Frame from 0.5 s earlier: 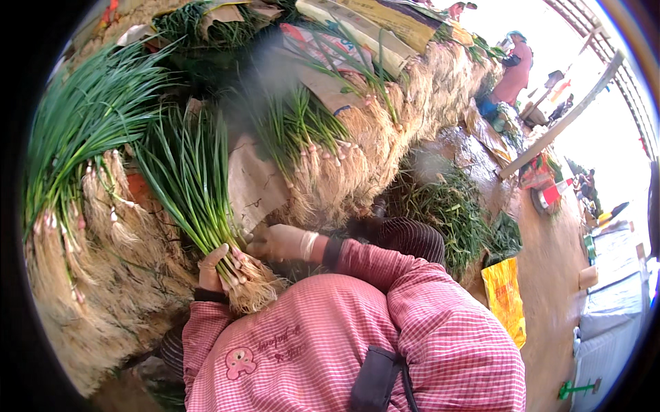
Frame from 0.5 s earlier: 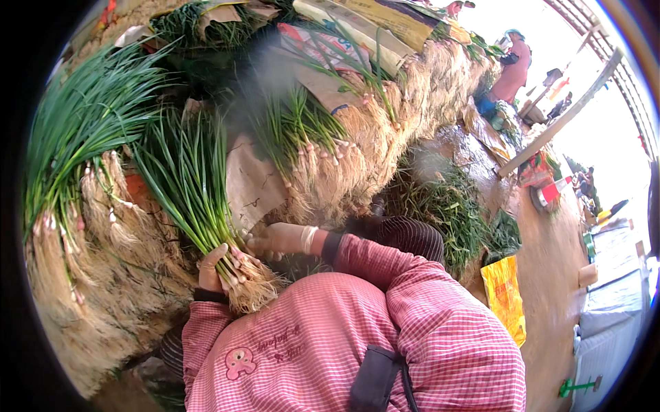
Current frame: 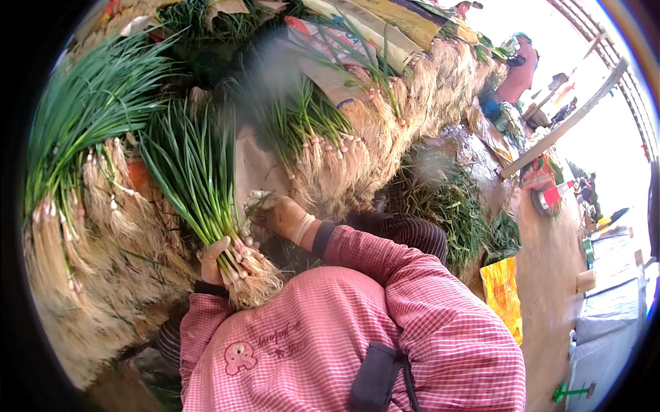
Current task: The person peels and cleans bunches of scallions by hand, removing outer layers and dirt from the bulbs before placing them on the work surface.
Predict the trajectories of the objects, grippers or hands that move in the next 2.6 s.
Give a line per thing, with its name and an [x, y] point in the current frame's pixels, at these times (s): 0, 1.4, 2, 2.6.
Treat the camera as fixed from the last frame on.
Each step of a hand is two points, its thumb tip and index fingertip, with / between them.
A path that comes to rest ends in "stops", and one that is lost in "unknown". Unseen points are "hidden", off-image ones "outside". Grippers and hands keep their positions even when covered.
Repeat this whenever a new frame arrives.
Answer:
left hand: [224, 238]/[244, 237] [215, 234]/[238, 228] [221, 232]/[242, 229] [215, 233]/[236, 226]
right hand: [261, 199]/[252, 198] [248, 213]/[250, 193] [292, 174]/[288, 177] [280, 248]/[283, 248]

